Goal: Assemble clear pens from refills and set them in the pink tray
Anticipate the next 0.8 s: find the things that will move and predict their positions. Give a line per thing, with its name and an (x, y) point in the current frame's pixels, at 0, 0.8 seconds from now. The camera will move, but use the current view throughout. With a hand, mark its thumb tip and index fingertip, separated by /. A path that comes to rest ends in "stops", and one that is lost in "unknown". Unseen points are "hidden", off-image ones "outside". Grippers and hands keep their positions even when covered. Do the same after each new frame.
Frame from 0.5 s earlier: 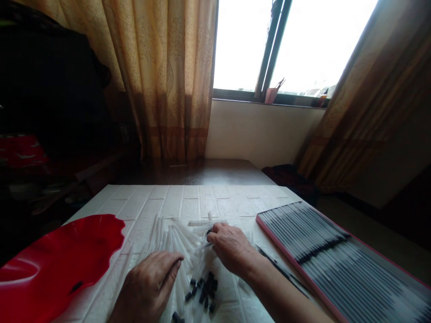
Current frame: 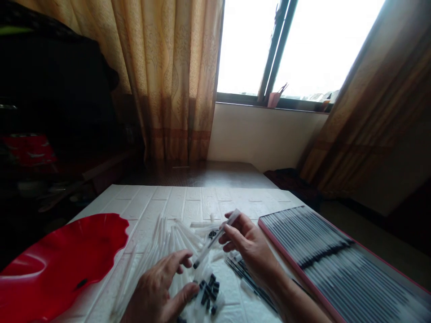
capped clear pen with black end: (215, 240) (213, 260)
left hand: (195, 283)/(192, 256) (180, 259)/(174, 286)
right hand: (222, 221)/(223, 220) (225, 258)/(227, 256)

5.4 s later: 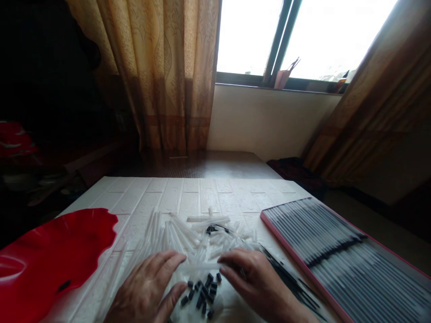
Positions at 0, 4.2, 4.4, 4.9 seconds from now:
black ink refill: hidden (246, 273) (258, 271) (232, 265)
clear pen barrel: hidden hidden (176, 289) (171, 300)
left hand: (181, 283)/(181, 254) (180, 291)/(183, 293) (184, 292)/(191, 281) (182, 302)/(190, 284)
right hand: (221, 265)/(217, 270) (252, 308)/(243, 287) (237, 294)/(232, 298) (202, 288)/(202, 280)

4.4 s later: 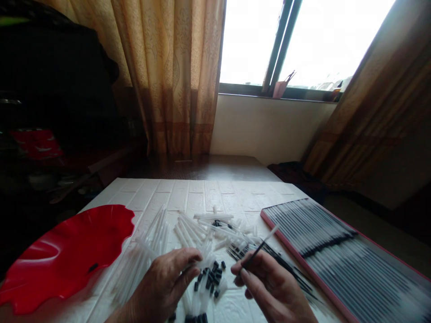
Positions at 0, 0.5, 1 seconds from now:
black ink refill: (257, 250) (236, 242) (225, 233)
clear pen barrel: (191, 266) (188, 271) (169, 254)
left hand: (197, 268)/(202, 261) (197, 273)/(202, 260) (167, 249)/(173, 243)
right hand: (240, 266)/(236, 273) (214, 256)/(213, 256) (222, 239)/(213, 244)

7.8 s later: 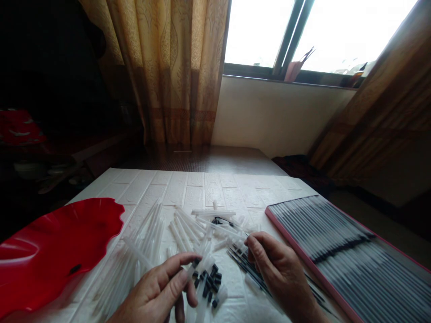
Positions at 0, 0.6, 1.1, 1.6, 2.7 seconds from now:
clear pen barrel: (189, 272) (186, 270) (181, 279) (185, 258) (192, 265)
clear pen cap: hidden (249, 254) (235, 264) (218, 288) (230, 263)
left hand: (193, 271)/(200, 263) (189, 265)/(196, 251) (180, 248)/(178, 242) (168, 242)/(161, 233) (187, 273)/(184, 272)
right hand: (248, 239)/(246, 255) (258, 279)/(254, 283) (233, 271)/(232, 278) (218, 293)/(220, 291) (229, 262)/(220, 261)

